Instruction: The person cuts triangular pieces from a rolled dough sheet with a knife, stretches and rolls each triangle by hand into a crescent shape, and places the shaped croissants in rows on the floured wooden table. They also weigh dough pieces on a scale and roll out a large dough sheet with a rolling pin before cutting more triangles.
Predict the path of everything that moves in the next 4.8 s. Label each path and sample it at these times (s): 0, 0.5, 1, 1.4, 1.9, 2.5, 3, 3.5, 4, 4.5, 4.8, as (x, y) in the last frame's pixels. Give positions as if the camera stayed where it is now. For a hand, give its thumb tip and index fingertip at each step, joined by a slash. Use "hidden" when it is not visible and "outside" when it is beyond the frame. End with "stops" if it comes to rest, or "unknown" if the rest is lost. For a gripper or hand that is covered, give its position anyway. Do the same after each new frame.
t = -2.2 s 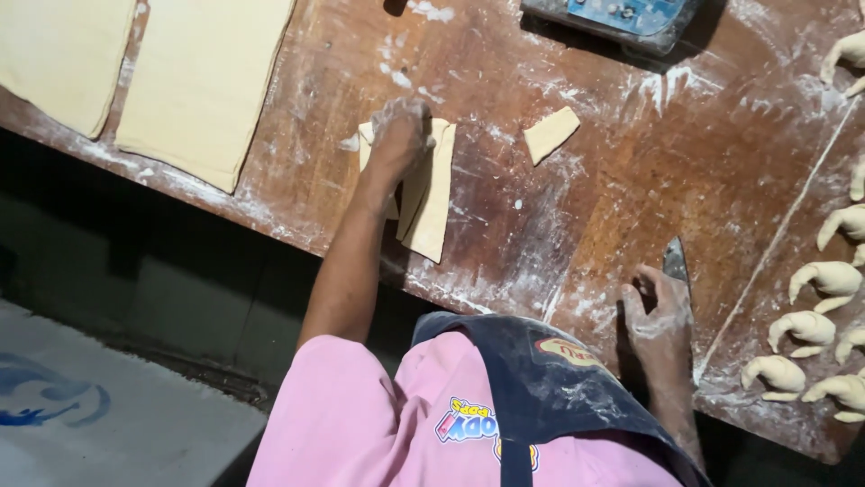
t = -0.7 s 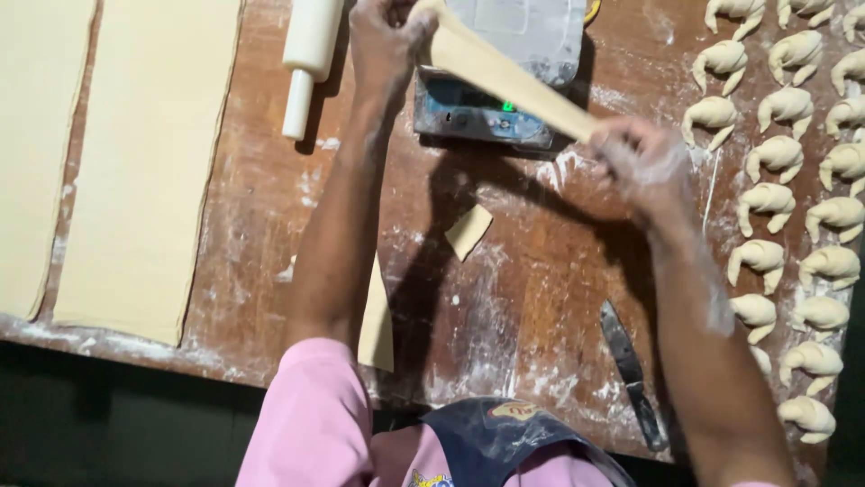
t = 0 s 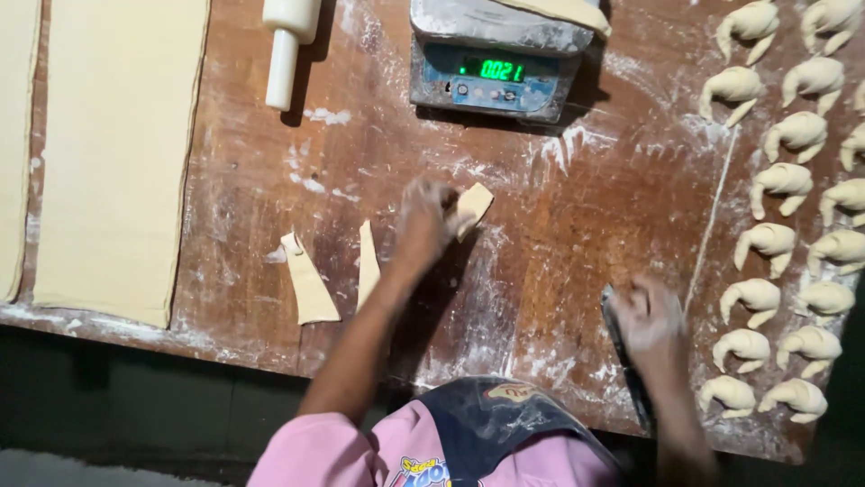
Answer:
long dough triangle (first croissant): (557, 9) (557, 9) (557, 9) (557, 9) (557, 9) (557, 9) (557, 9) outside outside (541, 30) (597, 143)
black-handled knife: (626, 354) (580, 299) (473, 214) (488, 276) (488, 276) (488, 276) (488, 276) (488, 276) (465, 277) (545, 289) (607, 299)
small cut bit of dough: hidden hidden hidden (459, 219) outside (493, 1) (493, 1) (493, 1) outside hidden hidden
left hand: (472, 216)/(455, 193) (449, 226)/(433, 189) (458, 215)/(449, 206) (467, 227)/(464, 205) outside (440, 18)/outside (420, 23)/outside outside outside (541, 30)/outside (593, 99)/(590, 69)
right hand: (613, 299)/(639, 281) (574, 340)/(579, 330) (485, 268)/(481, 241) (466, 229)/(468, 206) outside outside (497, 49)/outside (510, 233)/(508, 212) (492, 317)/(494, 280) (554, 365)/(553, 343) (592, 371)/(598, 355)

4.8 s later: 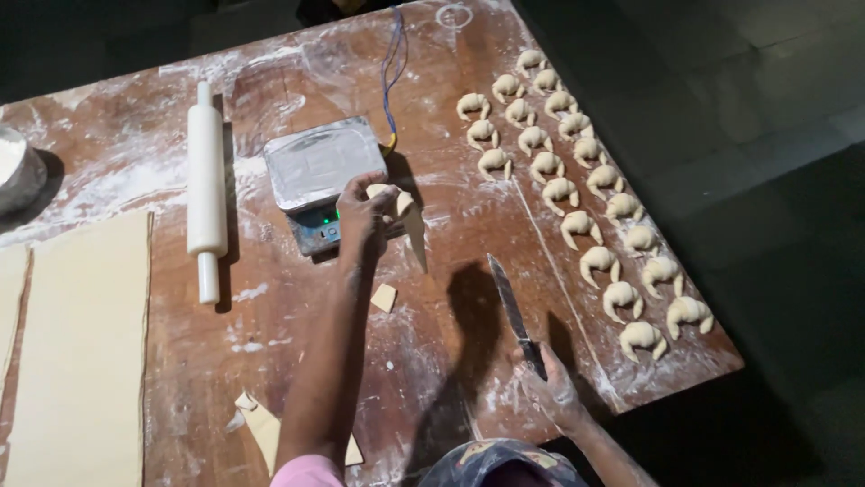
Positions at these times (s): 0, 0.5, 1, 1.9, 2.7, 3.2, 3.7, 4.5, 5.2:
long dough triangle (first croissant): (401, 210) (477, 287) (477, 288) (475, 286) (463, 283) (468, 277) (464, 270) (479, 301) (476, 289)
black-handled knife: (519, 325) (540, 335) (522, 360) (554, 348) (565, 311) stops
left hand: (395, 191)/(387, 178) (481, 323)/(481, 313) (488, 342)/(484, 323) (486, 331)/(478, 317) (464, 321)/(456, 321) (467, 315)/(459, 313) (458, 316)/(458, 293) (495, 338)/(459, 307) (496, 332)/(453, 296)
right hand: (518, 373)/(518, 360) (535, 372)/(537, 360) (528, 392)/(533, 389) (556, 376)/(563, 354) (488, 310)/(496, 310) (488, 307)/(490, 296) (487, 306)/(485, 279) (497, 346)/(496, 302) (485, 322)/(495, 285)

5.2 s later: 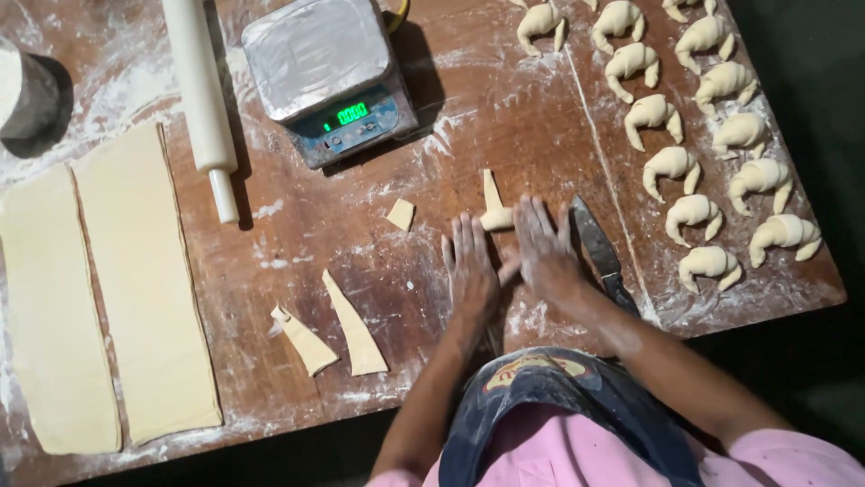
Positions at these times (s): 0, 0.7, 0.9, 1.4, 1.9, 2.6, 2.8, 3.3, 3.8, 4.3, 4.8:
long dough triangle (first croissant): (496, 215) (490, 195) (488, 195) (490, 176) (479, 165) (548, 106) (568, 84) (574, 75) (548, 54) stops
long dough triangle (second croissant): (355, 331) (355, 331) (355, 331) (355, 331) (355, 331) (355, 331) (355, 331) (355, 331) (355, 331) (328, 314) (328, 345)
left hand: (521, 263)/(471, 221) (513, 234)/(460, 194) (512, 246)/(458, 203) (507, 206)/(454, 159) (482, 190)/(446, 154) (544, 114)/(535, 110) (564, 95)/(558, 79) (573, 95)/(565, 91) (430, 256)/(416, 231) (345, 347)/(326, 345) (333, 353)/(318, 329)
right hand: (509, 251)/(521, 208) (511, 220)/(516, 176) (501, 227)/(515, 183) (487, 196)/(516, 146) (498, 182)/(508, 143) (560, 116)/(558, 91) (580, 96)/(581, 65) (586, 93)/(598, 49) (565, 219)/(563, 210) (419, 320)/(418, 304) (350, 355)/(322, 319)

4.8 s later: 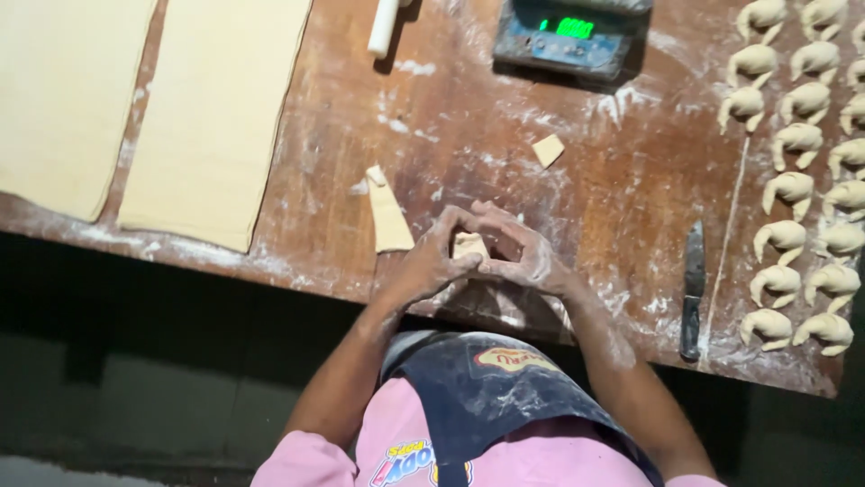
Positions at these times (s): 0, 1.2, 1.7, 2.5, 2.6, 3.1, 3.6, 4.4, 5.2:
long dough triangle (second croissant): (469, 248) outside stops
small four-sided dough scrap: (547, 150) (547, 150) (539, 178) (557, 172) (554, 134) outside outside stops
left hand: (477, 257)/(470, 229) outside (543, 175)/(535, 173) (568, 176)/(568, 150) (565, 137)/(563, 118) outside outside outside (410, 248)/(379, 237)
right hand: (482, 268)/(477, 221) (647, 11)/(650, 1) (668, 279)/(682, 270) (573, 172)/(573, 162) (574, 128)/(582, 119) outside outside (664, 35)/outside (686, 328)/(718, 310)

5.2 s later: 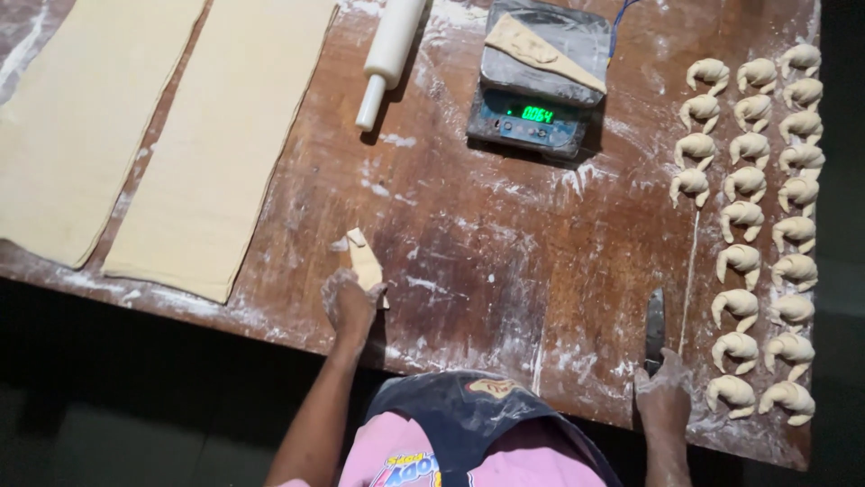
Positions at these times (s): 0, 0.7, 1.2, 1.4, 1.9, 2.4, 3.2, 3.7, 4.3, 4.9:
long dough triangle (second croissant): (538, 53) (538, 53) (538, 53) (538, 53) (538, 53) (538, 53) (538, 53) (501, 56) (518, 64) (531, 180)
short tapered dough strip: (366, 266) (414, 179) (400, 176) (391, 176) (390, 168) stops
black-handled knife: (654, 338) (583, 300) (405, 208) (381, 203) (397, 231) (397, 231) (397, 231) (397, 231) (423, 266) (547, 325)
thin cut sliver of dough: hidden hidden hidden hidden (388, 195) (518, 29) hidden hidden hidden hidden
left hand: (384, 287)/(354, 275) (410, 183)/(405, 164) (364, 205)/(359, 185) (368, 198)/(354, 190) (390, 204)/(391, 185) (506, 20)/(510, 21) (477, 25)/(498, 7) (461, 12)/outside (489, 29)/(480, 26) (546, 154)/(540, 138)
right hand: (638, 367)/(664, 350) (576, 317)/(584, 303) (423, 233)/(426, 227) (397, 235)/(407, 220) (424, 186)/(417, 180) (527, 30)/(526, 21) (520, 45)/(511, 8) (452, 155)/(454, 129) (448, 290)/(443, 276) (549, 363)/(558, 341)

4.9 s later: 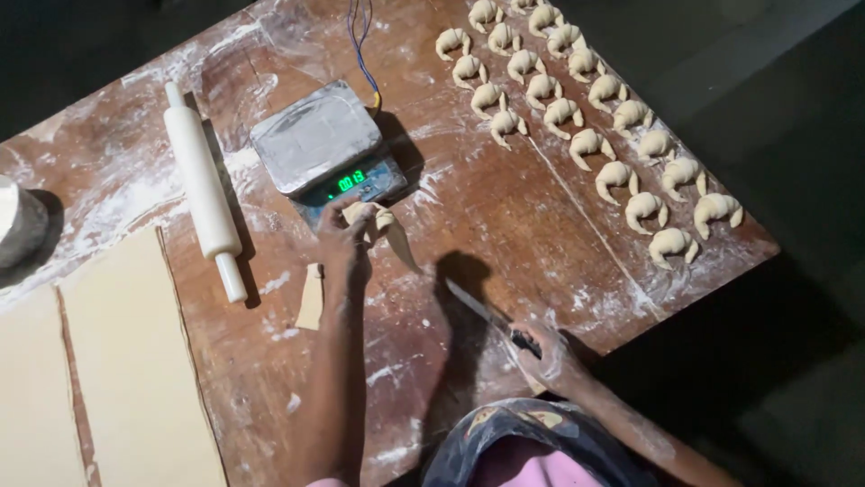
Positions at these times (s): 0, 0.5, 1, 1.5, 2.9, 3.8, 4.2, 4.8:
long dough triangle (second croissant): (385, 227) (425, 264) (435, 248) (441, 250) (434, 266) (437, 262) (433, 251) (448, 274)
black-handled knife: (497, 321) (531, 290) (490, 309) (492, 322) (539, 284) stops
left hand: (370, 208)/(357, 199) (436, 294)/(429, 286) (453, 295)/(441, 282) (455, 292)/(449, 291) (437, 304)/(430, 305) (423, 296)/(423, 277) (437, 301)/(425, 268) (462, 298)/(427, 275)
right hand: (519, 353)/(514, 328) (539, 320)/(546, 311) (506, 340)/(512, 334) (518, 370)/(522, 364) (463, 298)/(459, 289) (472, 284)/(455, 265) (460, 290)/(445, 256) (461, 297)/(460, 258)

